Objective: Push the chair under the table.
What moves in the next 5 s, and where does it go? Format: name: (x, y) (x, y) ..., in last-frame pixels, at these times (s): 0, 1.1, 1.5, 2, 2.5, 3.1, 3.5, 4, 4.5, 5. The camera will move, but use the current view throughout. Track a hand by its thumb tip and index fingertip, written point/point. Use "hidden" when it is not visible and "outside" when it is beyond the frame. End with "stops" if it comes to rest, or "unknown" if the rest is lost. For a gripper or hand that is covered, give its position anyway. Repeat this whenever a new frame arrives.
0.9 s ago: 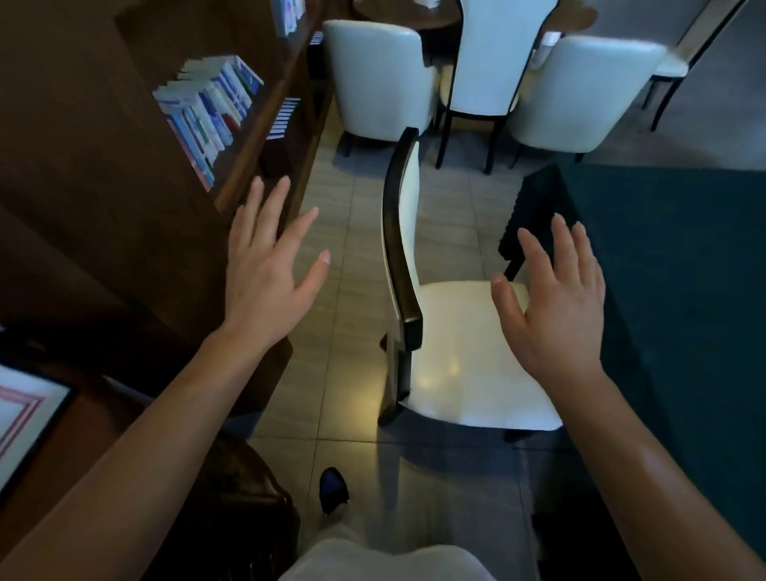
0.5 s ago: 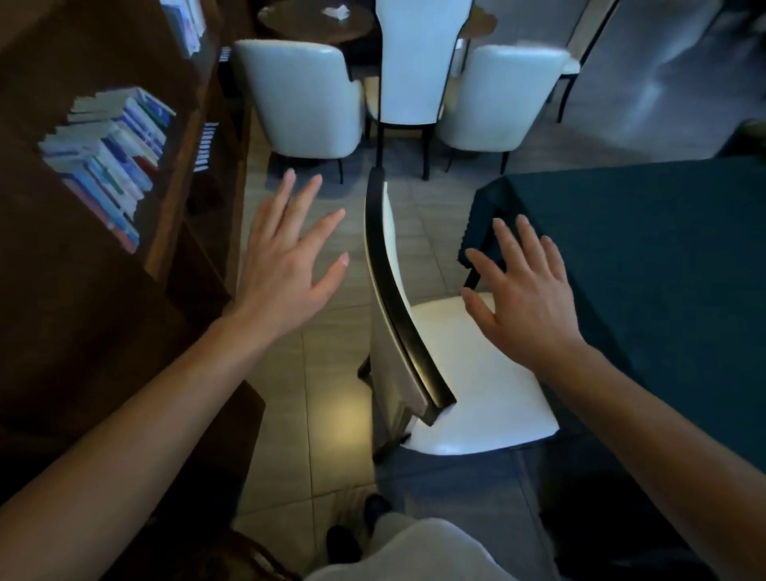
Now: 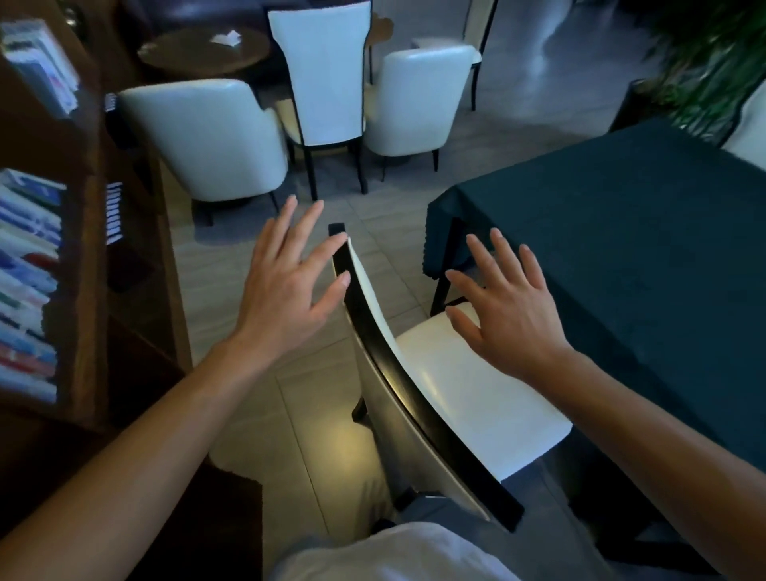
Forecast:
white chair with dark wooden frame: (437, 401) (437, 401) (437, 401) (437, 401) (429, 385) (444, 367) (452, 354) (461, 346) (475, 343) (486, 338)
left hand: (345, 268)/(339, 230) (392, 234)/(415, 232) (380, 271)/(407, 259) (359, 287)/(386, 269) (374, 260)/(399, 248) (405, 237)/(428, 233) (424, 223)/(444, 216) (443, 218)/(460, 215) (464, 217)/(480, 215) (480, 221)/(496, 214)
right hand: (447, 304)/(453, 270) (439, 294)/(486, 282) (409, 339)/(464, 336) (412, 345)/(465, 350) (416, 334)/(464, 345) (454, 313)/(490, 326) (468, 297)/(498, 308) (497, 295)/(522, 304) (525, 297)/(547, 305) (550, 304)/(570, 307)

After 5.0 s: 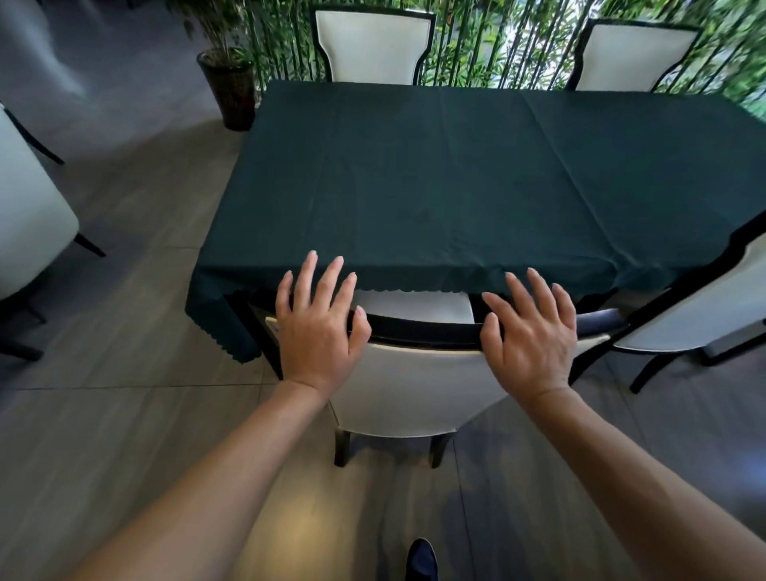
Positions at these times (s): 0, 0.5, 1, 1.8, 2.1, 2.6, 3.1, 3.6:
white chair with dark wooden frame: (407, 365) (386, 337) (401, 301) (447, 273) (387, 259) (403, 254) (403, 251) (383, 247)
left hand: (353, 300)/(346, 275) (315, 257)/(312, 235) (335, 210)/(331, 196) (416, 209)/(406, 196) (305, 189)/(298, 185) (333, 188)/(325, 185) (336, 187)/(328, 187) (341, 176)/(338, 169)
right hand: (500, 311)/(500, 294) (456, 278)/(459, 272) (473, 224)/(472, 225) (534, 210)/(524, 209) (424, 196)/(424, 203) (448, 191)/(445, 199) (448, 192)/(447, 192) (451, 157)/(452, 177)

